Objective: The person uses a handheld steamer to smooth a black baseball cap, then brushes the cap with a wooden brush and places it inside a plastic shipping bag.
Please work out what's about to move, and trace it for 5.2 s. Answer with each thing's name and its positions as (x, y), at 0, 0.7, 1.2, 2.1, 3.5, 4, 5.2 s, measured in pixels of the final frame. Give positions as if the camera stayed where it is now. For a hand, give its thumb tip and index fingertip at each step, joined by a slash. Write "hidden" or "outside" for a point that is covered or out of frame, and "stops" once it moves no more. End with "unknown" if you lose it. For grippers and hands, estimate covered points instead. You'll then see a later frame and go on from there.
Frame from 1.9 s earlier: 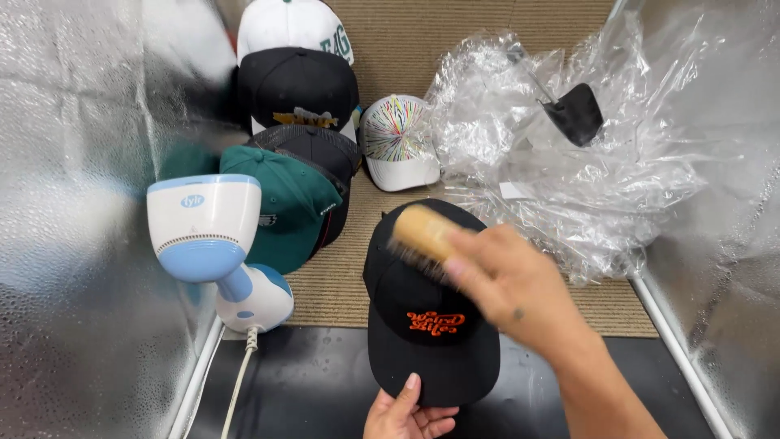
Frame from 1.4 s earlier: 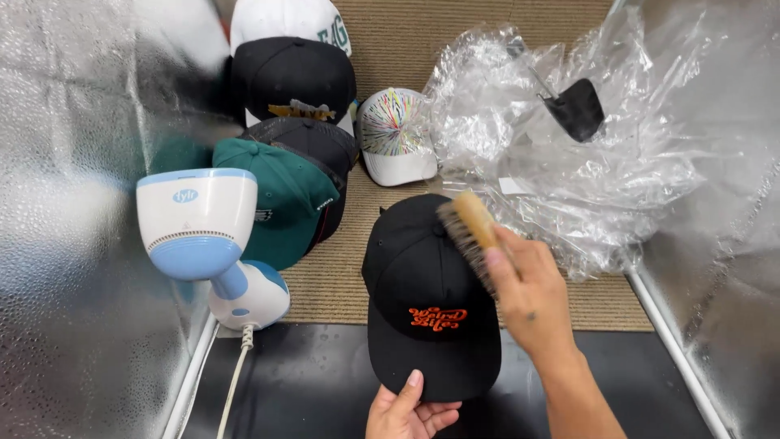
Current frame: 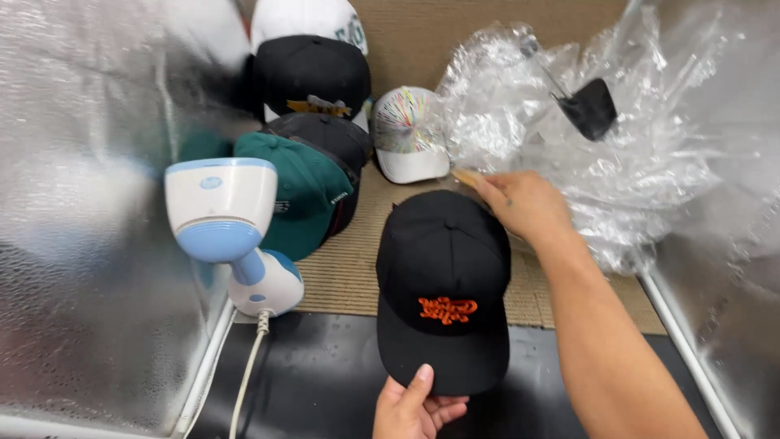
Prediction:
wooden brush: (473, 183) (403, 354) (390, 362) (524, 308) (535, 237) (452, 199) (511, 236)
left hand: (427, 360)/(428, 345) (441, 384)/(431, 373) (445, 391)/(444, 364) (436, 376)/(438, 380) unknown
right hand: (468, 178)/(474, 179) (415, 391)/(412, 362) (397, 391)/(395, 362) (541, 327)/(543, 294) (556, 251)/(550, 227) (475, 191)/(467, 174) (484, 199)/(494, 220)

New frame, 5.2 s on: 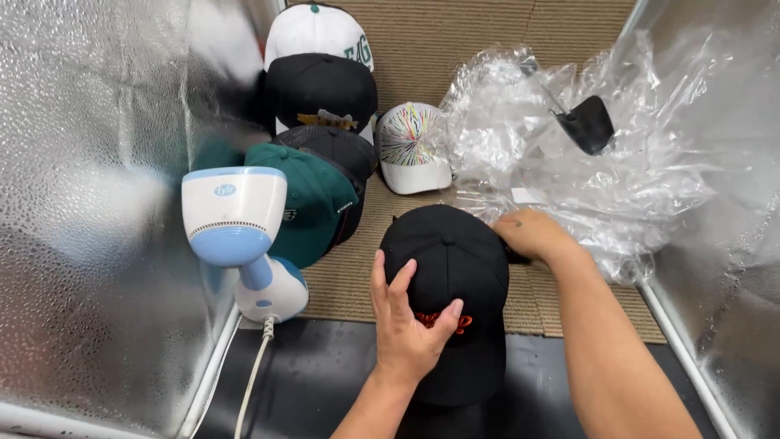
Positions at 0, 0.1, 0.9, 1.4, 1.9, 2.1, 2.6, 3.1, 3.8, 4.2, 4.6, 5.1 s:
wooden brush: (514, 251) (486, 206) (518, 282) (483, 265) (413, 182) (472, 207) (441, 221) (363, 268) (453, 194) (443, 235) (488, 320) (458, 386)
left hand: (457, 306)/(415, 265) (457, 306)/(415, 265) (454, 308)/(415, 265) (463, 302)/(429, 247) (411, 207)/(403, 191) (466, 220)/(466, 210) (431, 245)/(428, 217) (365, 279)/(354, 264) (447, 197)/(450, 193) (421, 249)/(416, 222) (463, 343)/(464, 311) (437, 392)/(450, 372)
right hand: (488, 214)/(498, 236) (497, 205)/(495, 212) (527, 259)/(514, 263) (500, 288)/(507, 268) (457, 284)/(484, 247) (456, 286)/(489, 254) (461, 288)/(490, 257) (463, 288)/(490, 254) (464, 297)/(509, 255) (481, 279)/(507, 257) (441, 203)/(441, 194) (430, 217)/(427, 209)

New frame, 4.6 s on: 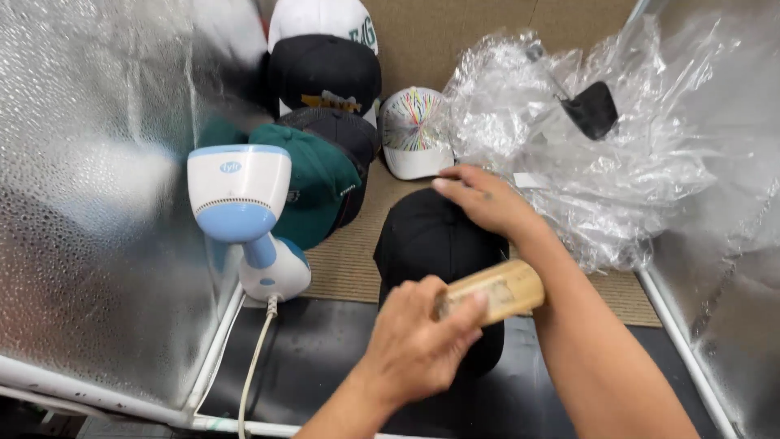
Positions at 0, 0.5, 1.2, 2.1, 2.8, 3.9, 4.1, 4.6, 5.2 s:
black baseball cap with orange lettering: (439, 271) (441, 285) (441, 274) (434, 288) (442, 284) (440, 281) (440, 278) stops
wooden brush: (487, 296) (445, 360) (395, 319) (529, 306) (588, 306) stops
left hand: (462, 319)/(465, 288) (436, 366)/(449, 347) (363, 352)/(379, 330) (398, 327)/(385, 307) (399, 323)/(368, 289) (411, 242)/(381, 200) (411, 239)/(387, 191) (420, 222)/(383, 192) (450, 222)/(447, 210)
right hand: (444, 185)/(444, 178) (433, 199)/(430, 192) (448, 196)/(455, 207) (543, 288)/(534, 296) (624, 309)/(621, 305) (474, 244)/(491, 193) (472, 240)/(483, 195) (467, 222)/(496, 187) (482, 194)/(492, 177)

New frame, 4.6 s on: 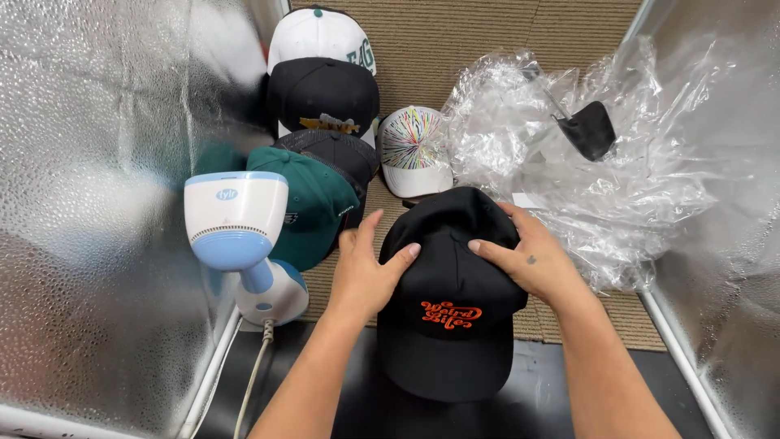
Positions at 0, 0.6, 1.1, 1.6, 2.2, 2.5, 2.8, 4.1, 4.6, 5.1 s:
black baseball cap with orange lettering: (448, 295) (446, 300) (454, 283) (453, 289) (437, 224) (429, 196) (433, 192) (427, 206) stops
clear plastic bag: hidden hidden hidden hidden hidden hidden hidden (506, 108) (514, 89) (666, 63)
black spatula-like tool with metal shaft: (587, 130) (587, 130) (587, 130) (587, 130) (587, 130) (587, 130) (587, 130) (606, 90) (608, 90) (597, 114)
left hand: (418, 245)/(381, 214) (448, 245)/(445, 232) (443, 186)/(437, 167) (400, 209)/(400, 202) (379, 199)/(369, 186) (377, 180)/(370, 174) (407, 202)/(405, 175) (488, 139)/(482, 113) (495, 46)/(494, 46) (611, 96)/(616, 93)
right hand: (466, 244)/(495, 208) (480, 217)/(490, 198) (502, 250)/(492, 191) (513, 227)/(504, 199) (500, 194)/(499, 185) (485, 177)/(481, 173) (483, 169)/(480, 170) (615, 110)/(618, 118) (618, 112)/(621, 117) (627, 106)/(627, 96)

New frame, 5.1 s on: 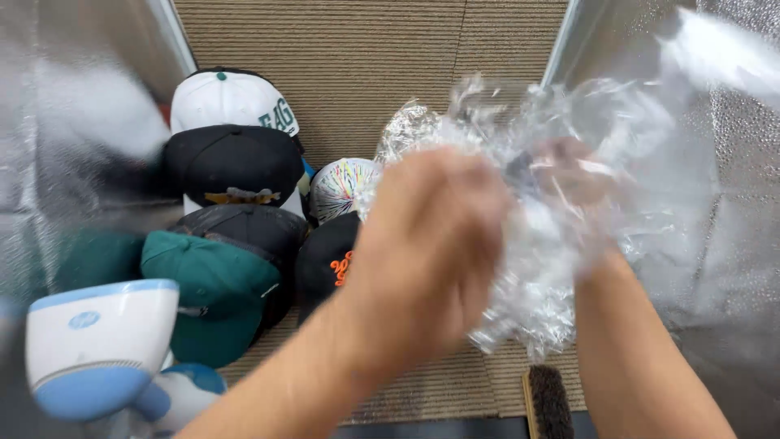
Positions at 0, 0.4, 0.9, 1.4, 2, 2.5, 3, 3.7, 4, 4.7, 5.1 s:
clear plastic bag: (561, 183) outside outside outside outside outside outside outside outside outside outside
black spatula-like tool with metal shaft: (524, 171) (518, 197) stops
left hand: (504, 220)/(510, 213) outside outside outside outside outside outside outside outside outside (268, 437)/(235, 402)
right hand: (554, 158)/(553, 147) (631, 337)/(529, 346) outside outside/(570, 425) outside/(536, 430) outside/(593, 422) outside outside outside (540, 431)/(545, 392) (568, 403)/(559, 370)

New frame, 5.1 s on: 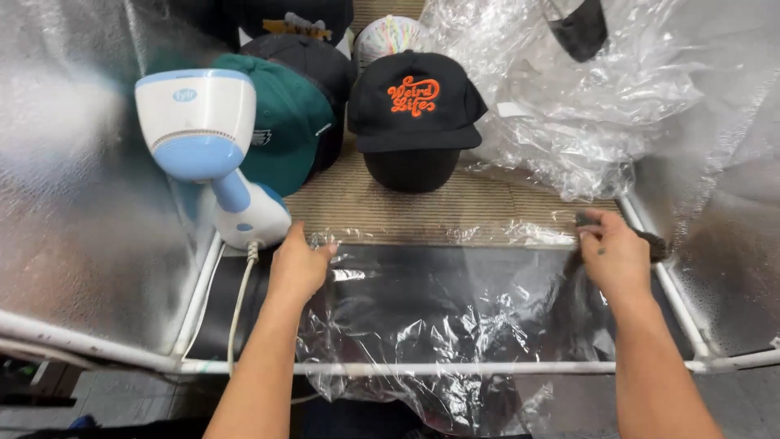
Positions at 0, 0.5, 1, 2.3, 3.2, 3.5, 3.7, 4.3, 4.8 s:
clear plastic bag: (451, 320) (448, 305) (437, 317) (454, 301) (410, 295) (402, 293) (412, 294) (434, 295) (444, 272)
left hand: (331, 244)/(299, 222) (324, 225)/(304, 195) (286, 269)/(271, 255) (272, 379)/(277, 372) (397, 315)/(365, 271) (468, 283)/(477, 267) (500, 284)/(486, 272) (519, 257)/(491, 242) (426, 220)/(408, 217)
right hand: (591, 236)/(586, 215) (555, 203)/(558, 180) (354, 200)/(348, 195) (333, 202)/(341, 202) (475, 242)/(493, 227) (548, 293)/(578, 266) (561, 292)/(581, 259) (593, 186)/(588, 206) (422, 89)/(416, 68)

